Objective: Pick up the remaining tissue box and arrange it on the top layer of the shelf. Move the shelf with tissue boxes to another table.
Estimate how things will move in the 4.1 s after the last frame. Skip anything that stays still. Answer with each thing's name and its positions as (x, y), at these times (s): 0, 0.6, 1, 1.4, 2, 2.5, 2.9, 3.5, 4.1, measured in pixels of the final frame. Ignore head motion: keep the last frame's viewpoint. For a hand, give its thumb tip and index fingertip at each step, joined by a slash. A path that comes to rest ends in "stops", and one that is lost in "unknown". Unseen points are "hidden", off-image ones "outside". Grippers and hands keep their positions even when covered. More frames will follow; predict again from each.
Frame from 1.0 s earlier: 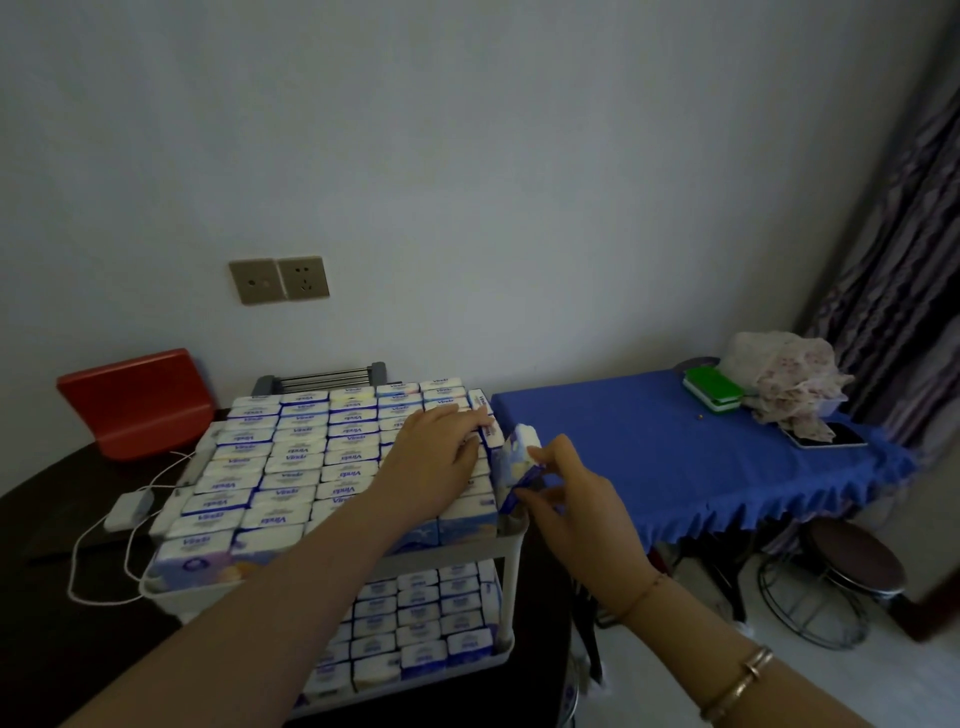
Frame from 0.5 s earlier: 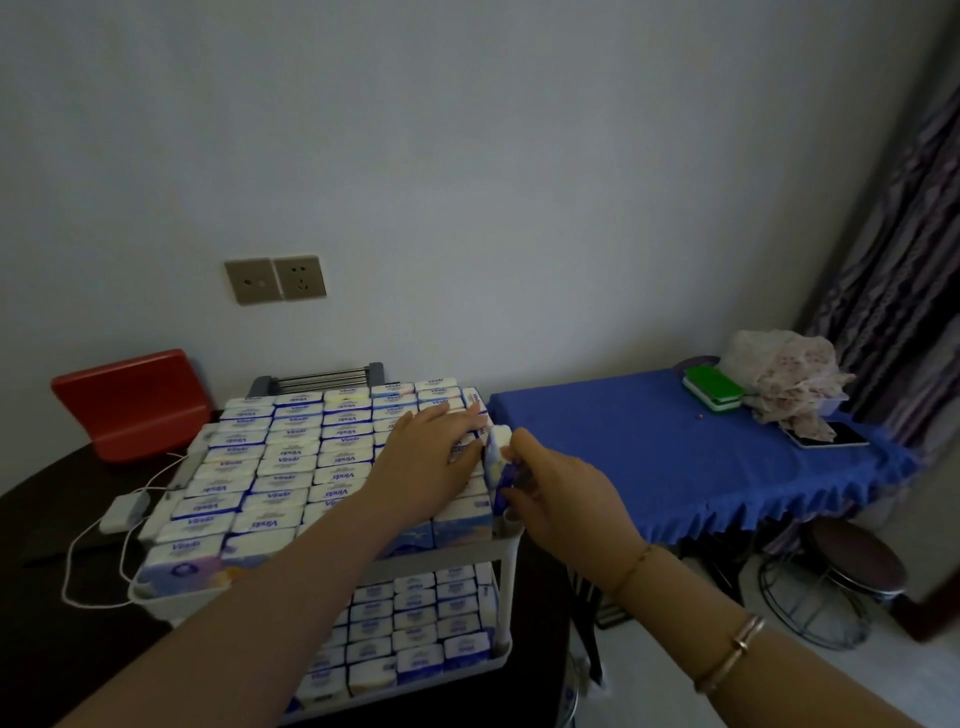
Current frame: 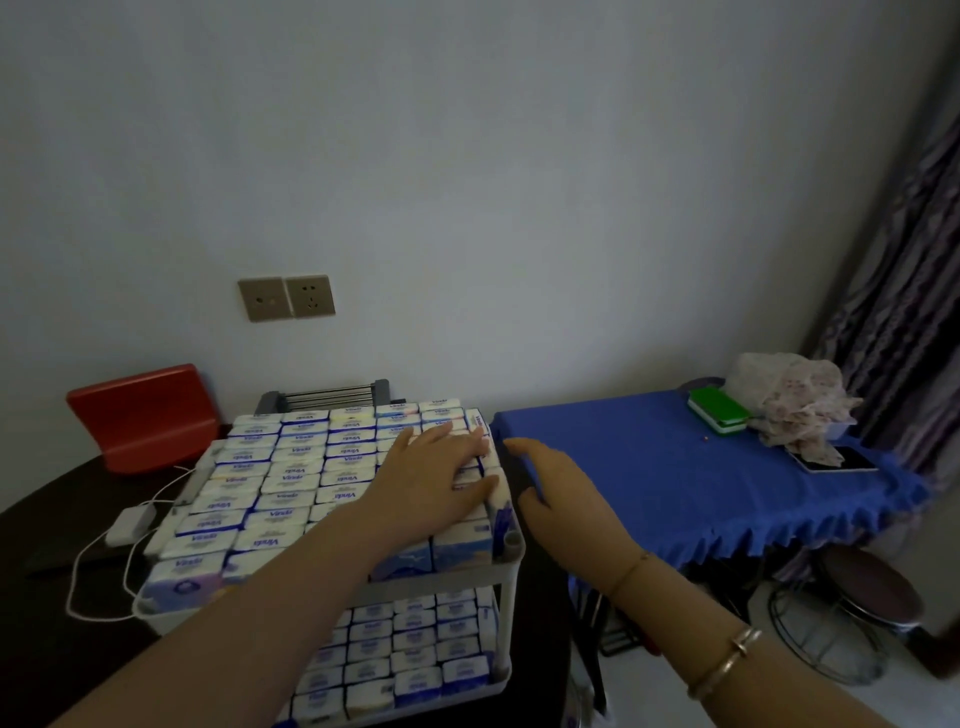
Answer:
small blue and white tissue pack: (499, 507) (500, 509) (449, 573) (441, 569) (380, 567) (367, 547) (464, 448) (635, 386) (643, 397)
white two-tier shelf filled with tissue packs: (342, 555) (355, 568) (368, 587) (366, 575) (413, 534) (408, 505) (495, 427) (662, 373) (663, 376)
left hand: (495, 471)/(492, 436) (458, 583)/(427, 492) (375, 581)/(384, 525) (390, 528)/(243, 530) (368, 508)/(305, 443) (366, 454)/(326, 399) (463, 364)/(432, 323) (637, 332)/(607, 311) (647, 340)/(612, 319)
right hand: (527, 481)/(498, 444) (499, 498)/(470, 523) (453, 589)/(437, 618) (462, 433)/(469, 439) (506, 432)/(496, 467) (457, 411)/(456, 391) (535, 339)/(526, 329) (676, 322)/(665, 317) (675, 332)/(665, 332)

